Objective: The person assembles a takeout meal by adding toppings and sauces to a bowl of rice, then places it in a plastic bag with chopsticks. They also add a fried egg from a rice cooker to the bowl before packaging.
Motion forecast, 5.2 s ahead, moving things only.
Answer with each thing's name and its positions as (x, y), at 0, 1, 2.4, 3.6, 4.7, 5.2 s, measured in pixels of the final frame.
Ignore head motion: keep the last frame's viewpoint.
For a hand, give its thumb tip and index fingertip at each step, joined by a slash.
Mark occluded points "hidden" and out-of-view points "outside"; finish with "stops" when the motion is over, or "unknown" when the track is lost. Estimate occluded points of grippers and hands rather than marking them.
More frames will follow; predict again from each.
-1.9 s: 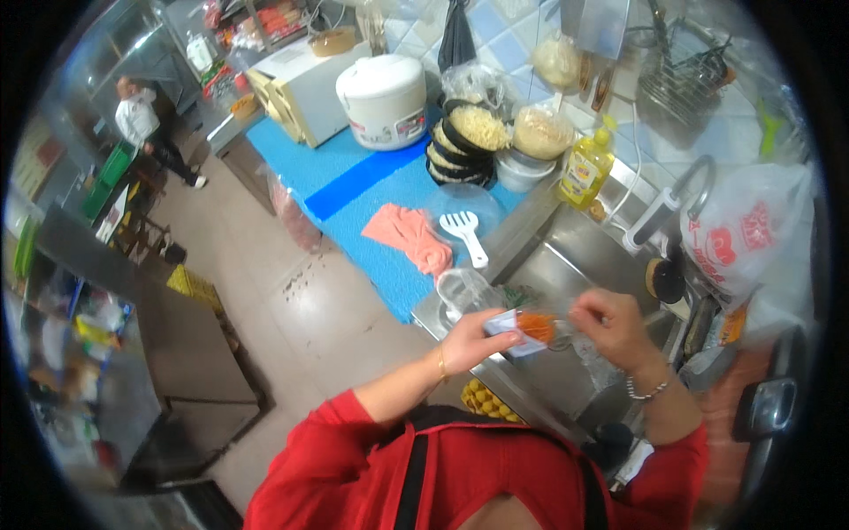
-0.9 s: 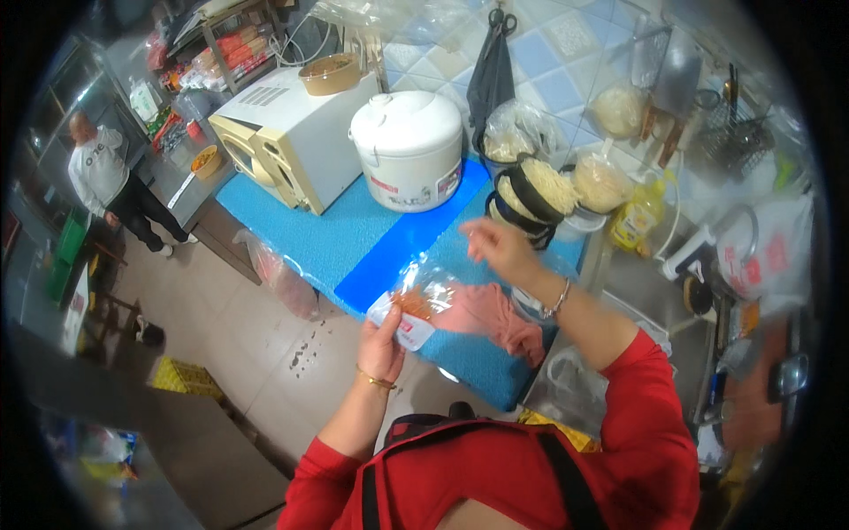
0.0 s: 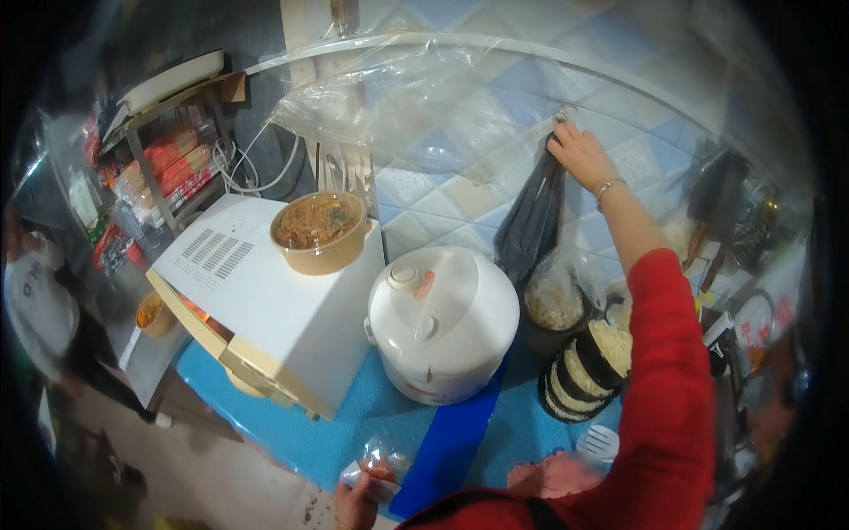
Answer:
clear snack packet with white and red label: (375, 470) (403, 430) (430, 488) outside (260, 497) (158, 443)
black scissors: (556, 136) (511, 472) (507, 452) (516, 424) (486, 422) (486, 422)
left hand: (368, 472)/(379, 463) (401, 434)/(393, 417) (431, 489)/(431, 477) outside (254, 498)/(259, 485) (152, 446)/(155, 434)
right hand: (564, 154)/(559, 149) (500, 465)/(485, 435) (502, 465)/(511, 436) (507, 403)/(518, 400) (529, 388)/(533, 390) (199, 468)/(198, 458)

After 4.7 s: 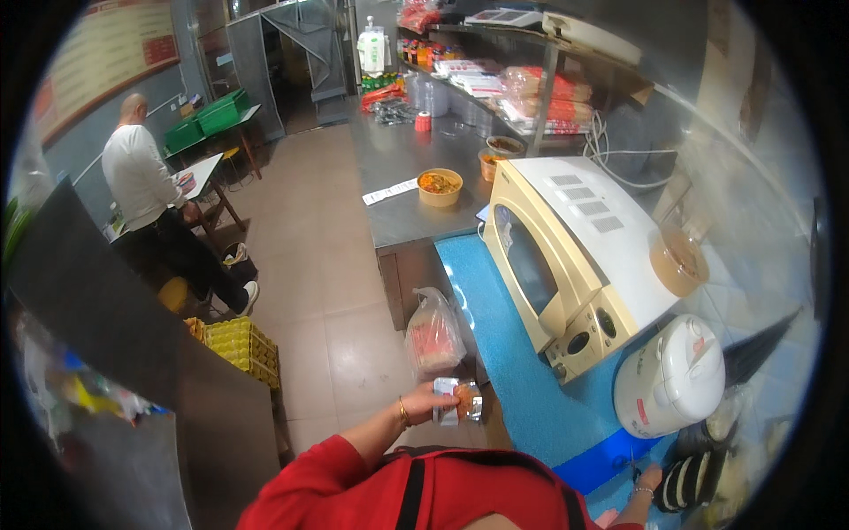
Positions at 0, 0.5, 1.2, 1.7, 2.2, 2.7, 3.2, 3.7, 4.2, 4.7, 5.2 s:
clear snack packet with white and red label: (458, 401) (405, 294) (401, 229) (457, 216) (463, 193) (465, 187) (454, 175) (458, 174) (457, 180) stops
flat fried egg: hidden hidden (428, 157) (441, 166) (449, 172) (446, 148) (441, 146) (443, 152) (445, 161) (442, 171) (442, 169)
left hand: (455, 399)/(465, 391) (395, 292)/(406, 284) (392, 226)/(391, 220) (436, 183)/(439, 178) (449, 185)/(450, 185) (450, 156)/(451, 157) (443, 154)/(444, 155) (444, 159)/(445, 160) (447, 170)/(447, 170) (445, 186)/(449, 180) (444, 192)/(450, 182)
right hand: (649, 466)/(647, 470) (432, 343)/(434, 333) (406, 237)/(406, 239) (456, 222)/(457, 222) (464, 197)/(466, 200) (468, 189)/(469, 193) (458, 176)/(461, 177) (461, 175)/(464, 176) (461, 179)/(464, 182) stops

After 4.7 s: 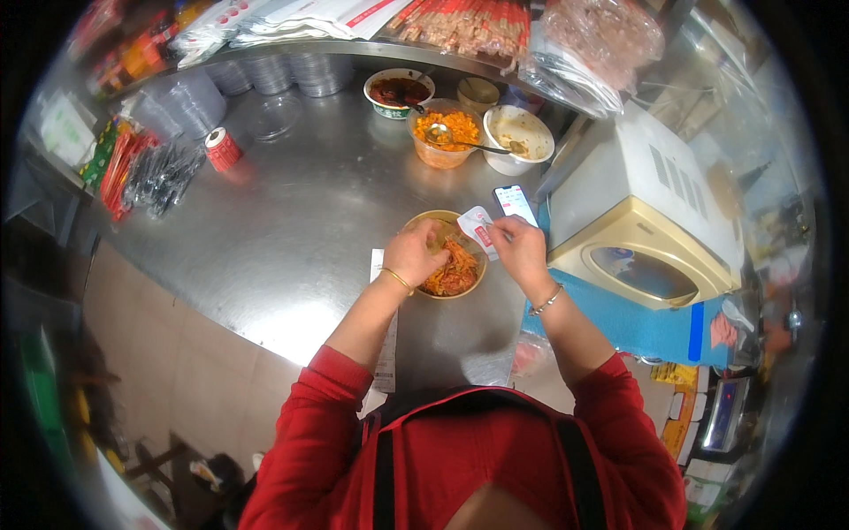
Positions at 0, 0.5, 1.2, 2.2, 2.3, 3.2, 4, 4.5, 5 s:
clear snack packet with white and red label: (478, 229) (487, 231) (493, 221) (467, 223) (469, 220) (495, 245) (666, 456) (690, 464) (704, 469)
flat fried egg: (436, 238) (428, 233) (417, 240) (430, 257) stops
left hand: (446, 250)/(436, 231) (456, 260)/(447, 236) (467, 258)/(465, 248) (440, 228)/(443, 216) (442, 222)/(444, 216) (479, 265)/(471, 244) (667, 448)/(665, 447) (688, 468)/(690, 461) (704, 469)/(704, 464)
right hand: (490, 230)/(493, 226) (501, 231)/(503, 227) (508, 219)/(510, 217) (487, 221)/(488, 215) (487, 220)/(488, 214) (511, 260)/(506, 267) (679, 455)/(675, 445) (692, 467)/(694, 468) (704, 476)/(701, 474)

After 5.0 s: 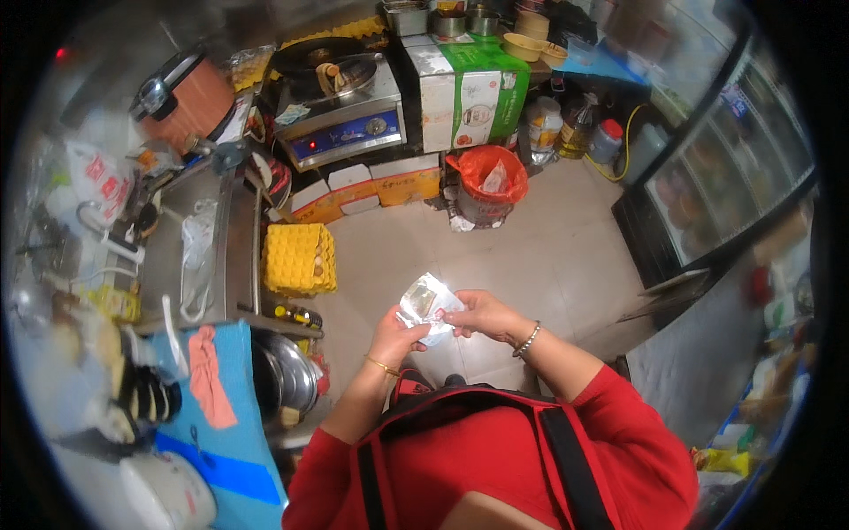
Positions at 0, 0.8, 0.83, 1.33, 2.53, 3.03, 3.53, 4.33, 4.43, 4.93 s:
clear snack packet with white and red label: (428, 307) (511, 167) (511, 166) hidden hidden hidden hidden hidden hidden hidden
left hand: (427, 321)/(417, 305) (329, 211)/(333, 215) (331, 209)/(336, 212) (343, 179)/(350, 185) (253, 379)/(251, 366) outside outside outside outside unknown
right hand: (445, 315)/(441, 313) (514, 168)/(517, 168) (514, 166)/(517, 167) (486, 163)/(490, 168) (258, 382)/(256, 388) (331, 496)/(323, 495) outside outside outside outside

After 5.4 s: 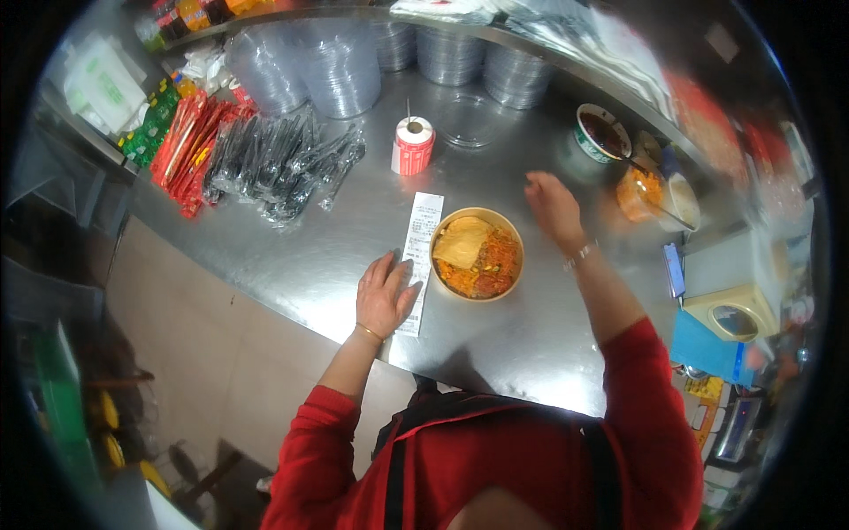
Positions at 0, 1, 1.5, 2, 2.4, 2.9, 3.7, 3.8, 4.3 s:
kraft paper bowl of rice and toppings: (476, 254) (476, 254) (476, 254) (509, 283) (512, 283) (530, 264) stops
long white paper receipt: (419, 258) (396, 256) stops
clear round plastic lid: (467, 121) (518, 215) (477, 254) (509, 281) (512, 283) (531, 263) stops
white takeout bag with red print: hidden hidden hidden hidden hidden hidden (639, 65) (676, 96) (638, 411)
left hand: (416, 289)/(409, 267) (400, 259)/(404, 244) (429, 232)/(424, 234) (472, 245)/(464, 254) (486, 241)/(479, 243) (433, 300)/(423, 282) (440, 359)/(437, 338) (450, 360)/(445, 333) (578, 419)/(615, 381)
right hand: (531, 194)/(533, 180) (572, 188)/(560, 193) (514, 227)/(515, 225) (525, 238)/(521, 242) (526, 234)/(524, 238) (584, 47)/(590, 27) (655, 47)/(658, 41) (700, 103)/(698, 86) (682, 408)/(690, 405)

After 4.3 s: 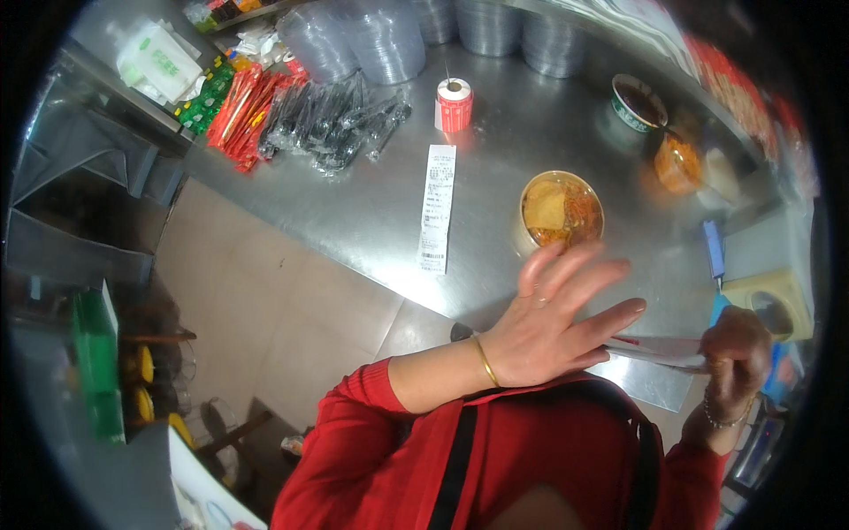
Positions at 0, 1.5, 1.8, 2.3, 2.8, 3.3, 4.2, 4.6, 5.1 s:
white takeout bag with red print: (657, 351) (592, 357) (592, 357) (558, 326) (591, 337) (630, 261) (624, 257) stops
left hand: (594, 357)/(629, 305) (505, 385)/(538, 383) (531, 370)/(564, 350) (556, 374)/(565, 355) (592, 388)/(604, 377) (613, 338)/(629, 330) unknown
right hand: (704, 352)/(714, 353) (565, 408)/(571, 397) (579, 395)/(566, 379) (527, 364)/(517, 355) (563, 356)/(560, 340) (618, 366)/(627, 346) (670, 503)/(672, 499) (663, 496)/(662, 494) (685, 447)/(683, 444)

